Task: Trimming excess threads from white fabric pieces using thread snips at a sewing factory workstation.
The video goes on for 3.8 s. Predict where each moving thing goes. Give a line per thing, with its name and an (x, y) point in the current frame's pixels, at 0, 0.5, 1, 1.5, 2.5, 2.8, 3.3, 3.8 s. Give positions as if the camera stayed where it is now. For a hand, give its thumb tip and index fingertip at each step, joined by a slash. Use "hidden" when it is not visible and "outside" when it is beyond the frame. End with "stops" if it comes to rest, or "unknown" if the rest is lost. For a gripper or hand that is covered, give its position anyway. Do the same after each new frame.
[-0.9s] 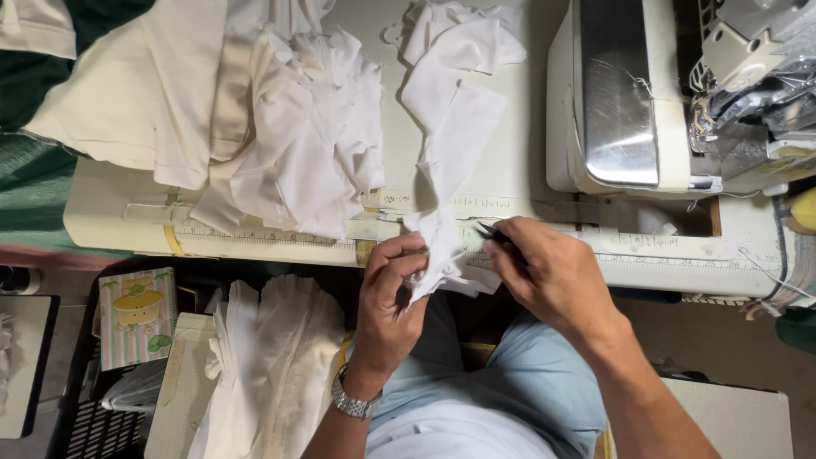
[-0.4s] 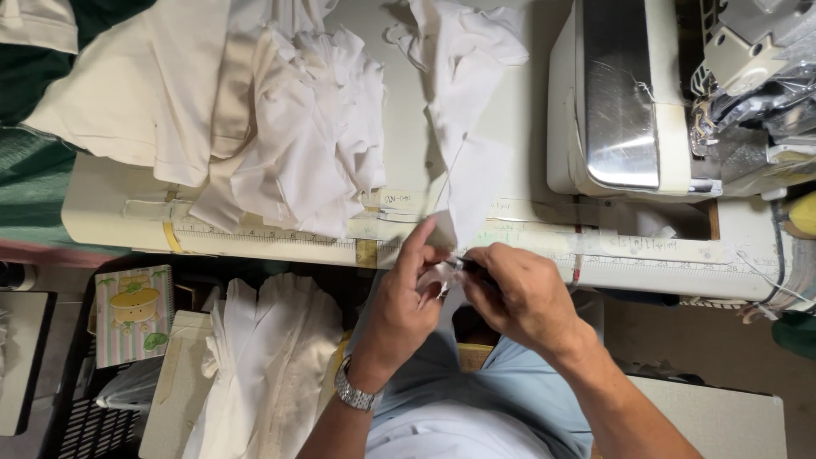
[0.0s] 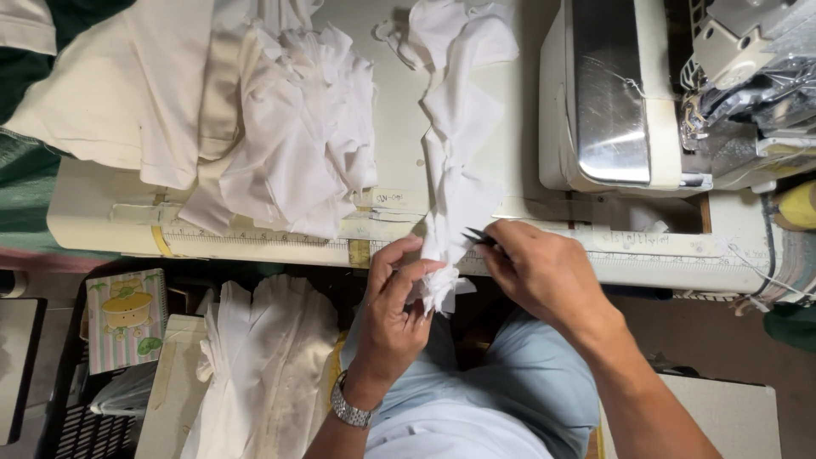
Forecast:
black thread snips: (483, 238) (468, 272) (480, 241) (519, 242) (457, 276) (480, 233) (466, 264) (456, 242)
bunch of small white fabric pieces: (451, 166) (465, 168) (466, 182) (466, 177) (460, 181) (449, 195) (446, 208) (440, 229)
left hand: (433, 289)/(441, 263) (444, 283)/(458, 243) (444, 318)/(452, 276) (444, 291)/(455, 270) (446, 282)/(448, 237) (425, 294)/(435, 278) (430, 293)/(422, 232) (434, 308)/(438, 284)
right hand: (483, 250)/(489, 234) (470, 283)/(468, 274) (474, 254)/(487, 246) (518, 257)/(516, 264) (462, 288)/(462, 280) (485, 244)/(488, 232) (456, 271)/(460, 257) (466, 256)/(472, 243)

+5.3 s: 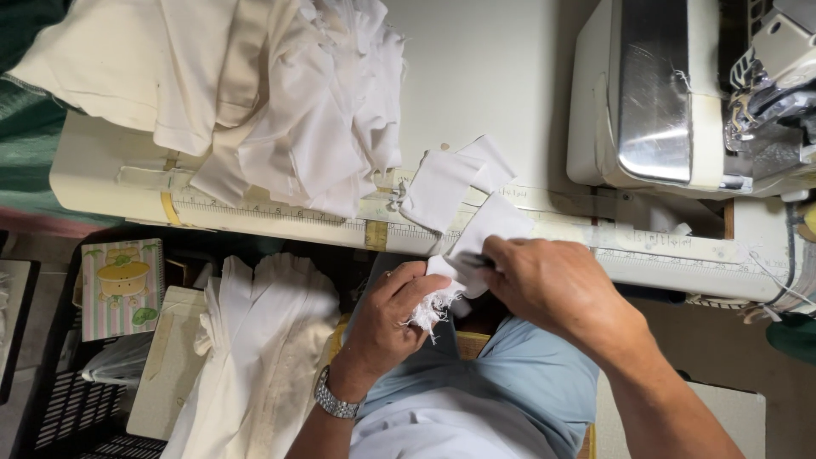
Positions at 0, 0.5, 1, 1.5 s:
black thread snips: (476, 260) (467, 252) (567, 232) (591, 358)
bunch of small white fabric pieces: (454, 242) (449, 243) (425, 256) (417, 116)
left hand: (434, 310)/(449, 286) (436, 310)/(432, 254) (412, 242)/(392, 207) (421, 65)/(413, 5)
right hand: (490, 281)/(497, 270) (465, 261)/(481, 254) (550, 236)/(550, 250) (590, 341)/(576, 335)

